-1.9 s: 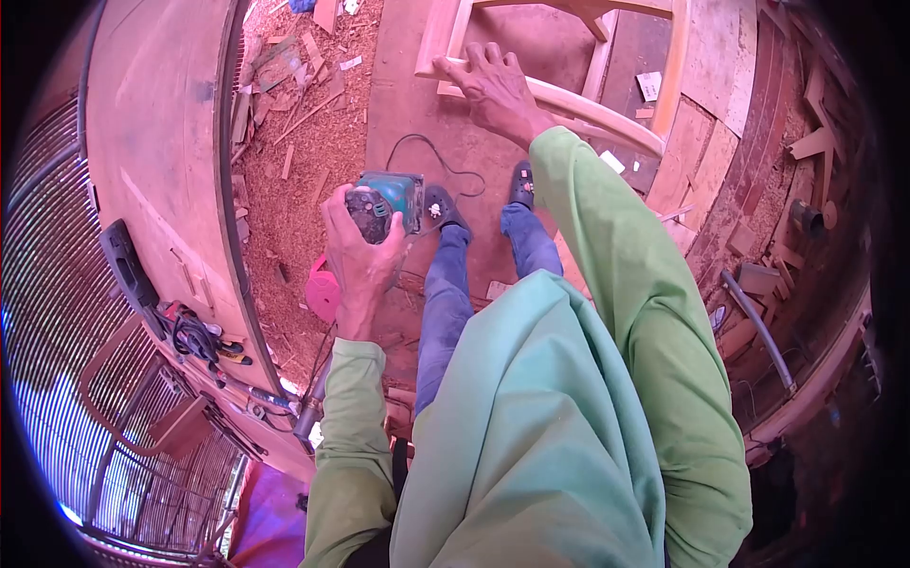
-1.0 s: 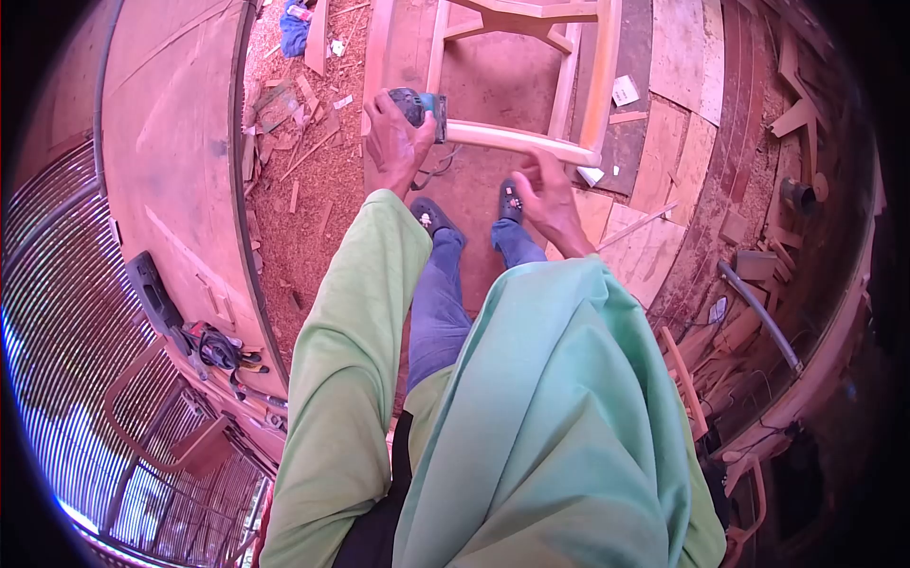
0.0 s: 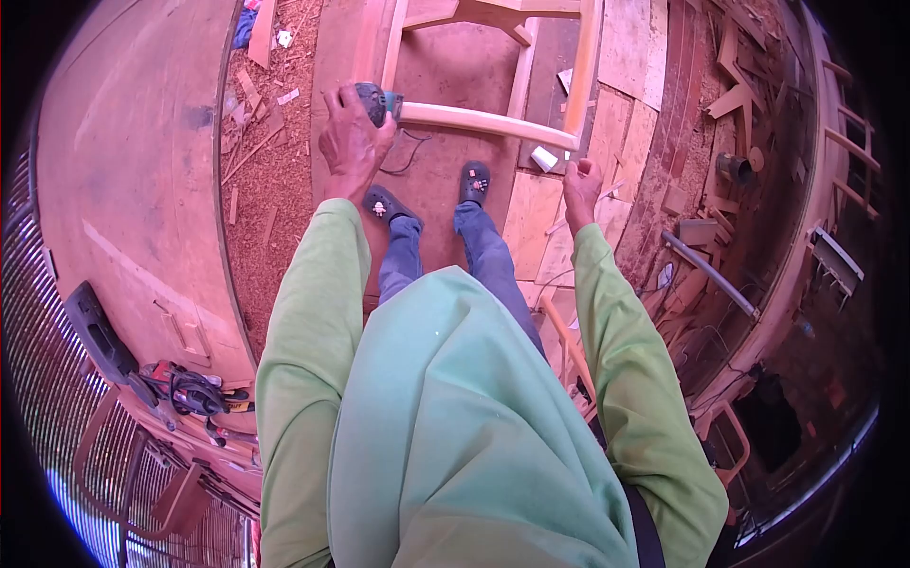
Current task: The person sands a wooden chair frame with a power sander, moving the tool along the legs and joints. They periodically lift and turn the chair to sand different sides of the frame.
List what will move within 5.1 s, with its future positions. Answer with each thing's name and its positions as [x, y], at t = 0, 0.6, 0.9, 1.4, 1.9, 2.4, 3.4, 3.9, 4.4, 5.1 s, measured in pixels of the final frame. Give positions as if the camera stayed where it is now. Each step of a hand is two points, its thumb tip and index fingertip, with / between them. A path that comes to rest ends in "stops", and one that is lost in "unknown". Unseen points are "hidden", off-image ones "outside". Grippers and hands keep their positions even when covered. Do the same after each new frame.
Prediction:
teal and black corded palm sander: [377, 105] [420, 92] [399, 94] [378, 111] [380, 120] [381, 120] [366, 121] [350, 125] [358, 128] [336, 112]
left hand: [389, 112]/[352, 84] [435, 110]/[393, 93] [428, 125]/[384, 96] [323, 262]/[304, 238] [224, 372]/[208, 366] [237, 359]/[206, 359] [217, 257]/[175, 252] [215, 269]/[169, 262] stops
right hand: [570, 163]/[579, 161] [407, 94]/[425, 81] [376, 94]/[423, 72] [375, 120]/[398, 83] [384, 126]/[386, 93] [385, 128]/[381, 89] [372, 131]/[365, 92] [355, 132]/[349, 91] [361, 135]/[354, 93] [334, 119]/[333, 79]

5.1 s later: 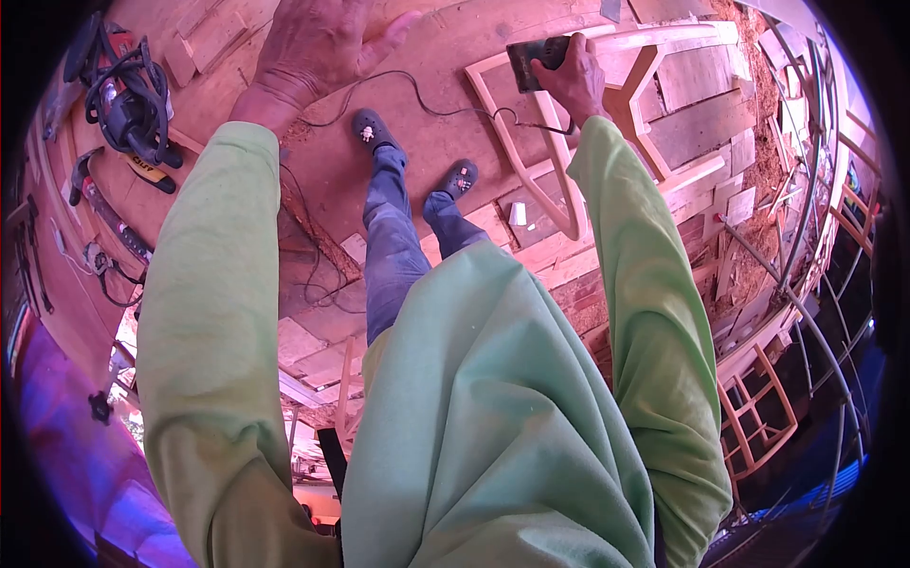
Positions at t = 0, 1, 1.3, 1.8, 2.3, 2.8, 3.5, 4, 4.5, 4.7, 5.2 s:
teal and black corded palm sander: [537, 61] [555, 50] [550, 58] [553, 51] [543, 70] [545, 104] [536, 89] [551, 99] [552, 92] [551, 91] [552, 105]
right hand: [532, 63]/[568, 49] [552, 43]/[598, 44] [544, 49]/[590, 52] [550, 40]/[598, 46] [536, 65]/[581, 65] [539, 105]/[578, 96] [532, 87]/[571, 77] [551, 99]/[586, 91] [556, 88]/[583, 84] [552, 87]/[582, 83] [553, 104]/[584, 95]

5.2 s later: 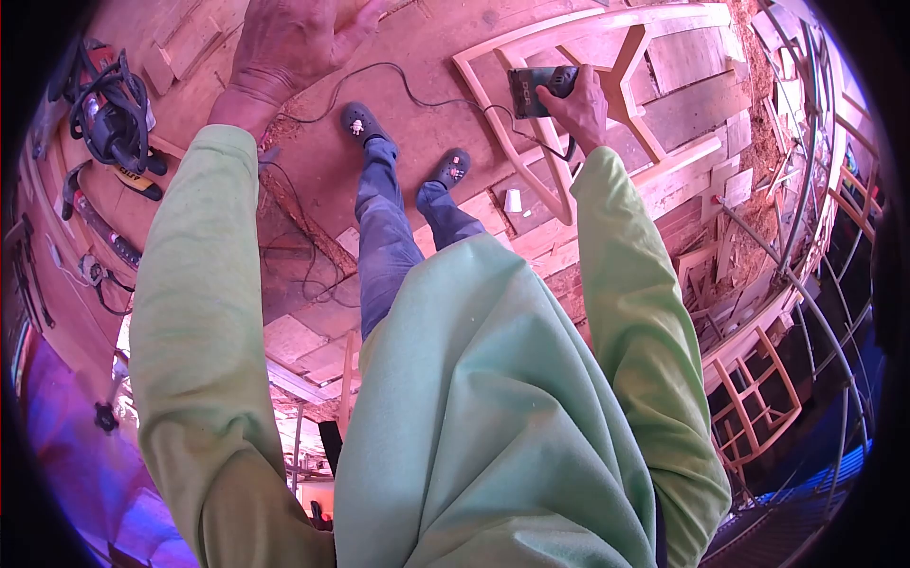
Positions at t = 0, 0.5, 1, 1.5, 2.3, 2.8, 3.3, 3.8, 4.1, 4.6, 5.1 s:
teal and black corded palm sander: [540, 89] [529, 77] [519, 75] [510, 60] [524, 81] [530, 75] [537, 79] [536, 76] [536, 87] [515, 76] [510, 55]
right hand: [540, 88]/[573, 77] [526, 79]/[563, 62] [514, 83]/[549, 62] [507, 64]/[543, 45] [521, 84]/[557, 62] [527, 72]/[566, 65] [538, 73]/[576, 69] [537, 73]/[572, 67] [531, 88]/[568, 75] [512, 80]/[548, 62] [505, 58]/[542, 40]

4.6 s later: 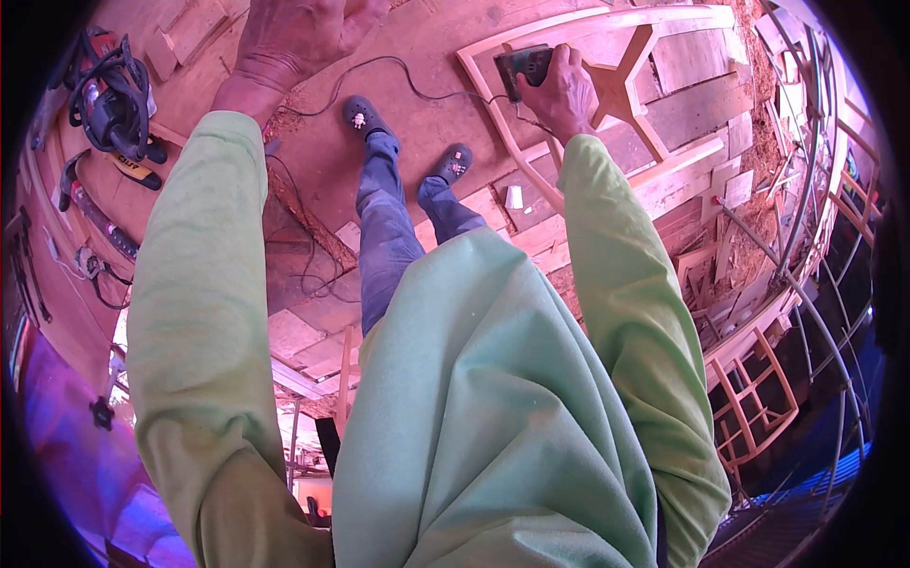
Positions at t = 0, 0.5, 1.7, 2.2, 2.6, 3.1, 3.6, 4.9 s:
teal and black corded palm sander: [523, 71] [518, 50] [539, 81] [551, 92] [542, 76] [561, 100] [549, 79] [534, 56]
left hand: outside outside outside outside [437, 20]/outside [492, 69]/[533, 51] [496, 84]/[521, 63] outside
right hand: [520, 75]/[556, 58] [513, 53]/[551, 35] [535, 83]/[570, 71] [550, 93]/[584, 84] [542, 77]/[578, 71] [557, 108]/[589, 100] [545, 85]/[579, 79] [530, 62]/[565, 57]

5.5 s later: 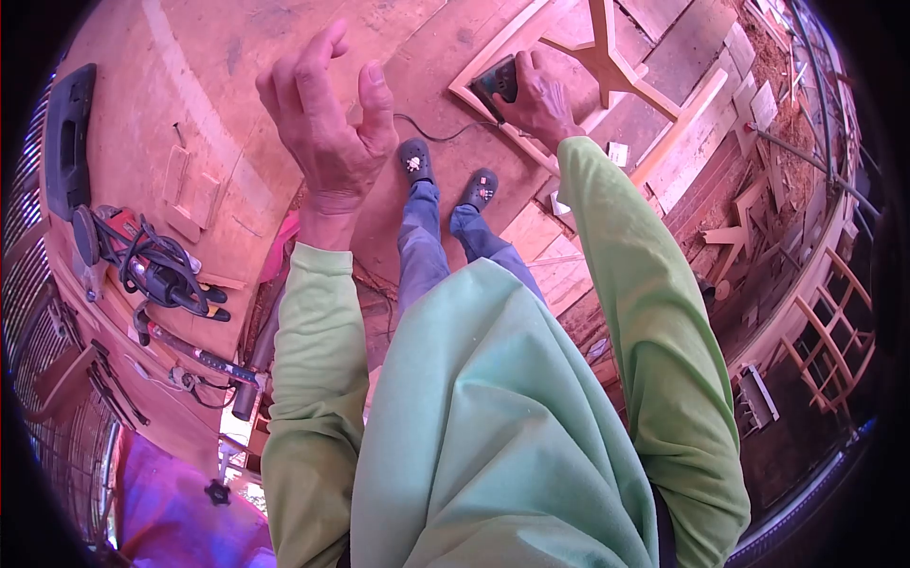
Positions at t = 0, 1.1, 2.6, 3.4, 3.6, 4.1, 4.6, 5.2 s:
teal and black corded palm sander: [496, 85] [499, 75] [491, 71] [494, 84] [497, 78] [489, 45] [491, 69] [504, 100]
right hand: [494, 92]/[519, 64] [498, 79]/[524, 53] [491, 77]/[519, 50] [495, 89]/[521, 63] [498, 82]/[526, 57] [482, 38]/[512, 27] [489, 73]/[520, 50] [503, 104]/[529, 79]

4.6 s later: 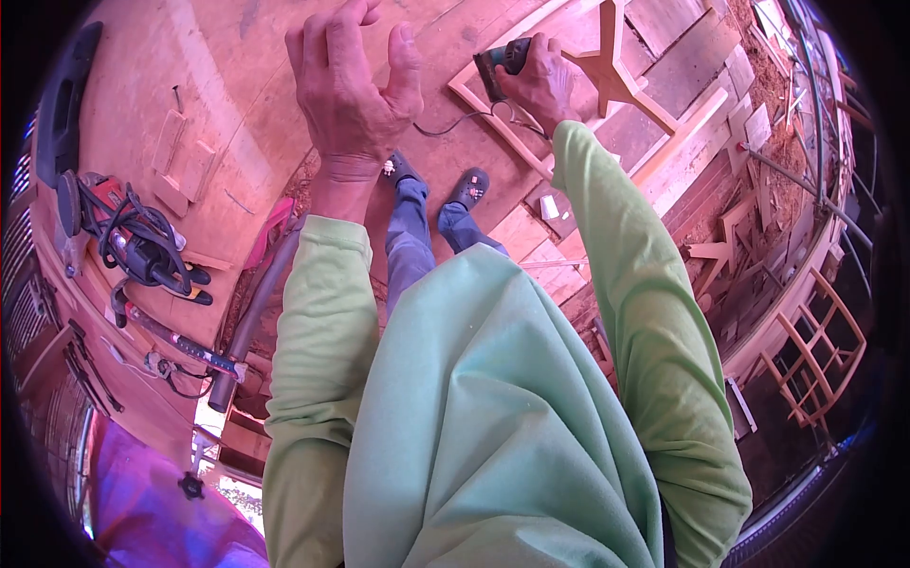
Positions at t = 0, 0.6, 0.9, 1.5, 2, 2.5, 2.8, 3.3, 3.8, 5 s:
teal and black corded palm sander: [503, 65] [513, 98] [496, 76] [511, 96] [506, 92] [517, 96] [510, 89] [516, 90] [529, 103] [542, 108]
right hand: [501, 69]/[534, 49] [512, 101]/[540, 79] [494, 82]/[524, 56] [511, 98]/[544, 77] [506, 93]/[538, 71] [518, 96]/[548, 78] [509, 89]/[543, 73] [513, 89]/[547, 75] [528, 101]/[560, 87] [546, 110]/[572, 89]

